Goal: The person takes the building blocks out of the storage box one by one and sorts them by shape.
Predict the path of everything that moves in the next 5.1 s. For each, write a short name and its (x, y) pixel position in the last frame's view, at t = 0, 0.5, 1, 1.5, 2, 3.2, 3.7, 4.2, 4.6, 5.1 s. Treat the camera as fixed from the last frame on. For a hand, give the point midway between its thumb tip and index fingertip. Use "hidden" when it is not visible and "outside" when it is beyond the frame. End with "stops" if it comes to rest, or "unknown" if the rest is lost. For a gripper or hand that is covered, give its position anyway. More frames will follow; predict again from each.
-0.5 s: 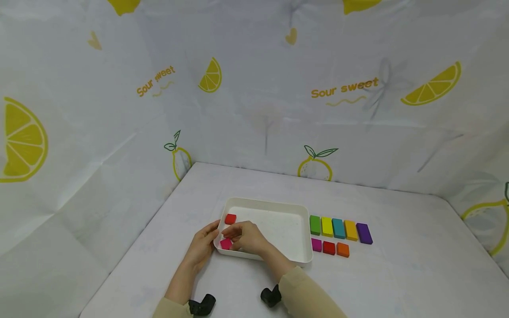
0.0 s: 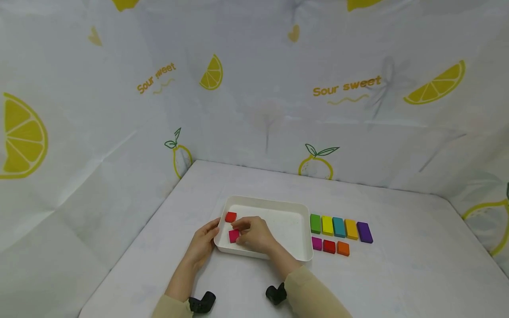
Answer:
pink square block: (234, 236) (256, 224) (278, 213) (321, 213) (354, 235) (358, 250) stops
right hand: (239, 234) (262, 222) (286, 210) (330, 211) (362, 233) (366, 248) (358, 230) (308, 216) (279, 207) (255, 208)

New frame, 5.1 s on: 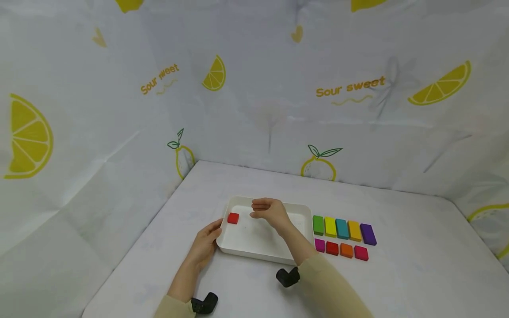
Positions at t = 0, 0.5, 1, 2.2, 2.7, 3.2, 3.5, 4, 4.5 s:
red square block: (233, 218) (233, 218) (233, 218) (235, 218) (242, 214) (265, 210) (281, 206) (318, 205) (354, 226)
right hand: (257, 209) (249, 214) (245, 217) (241, 218) (250, 212) (274, 208) (290, 205) (329, 203) (363, 223)

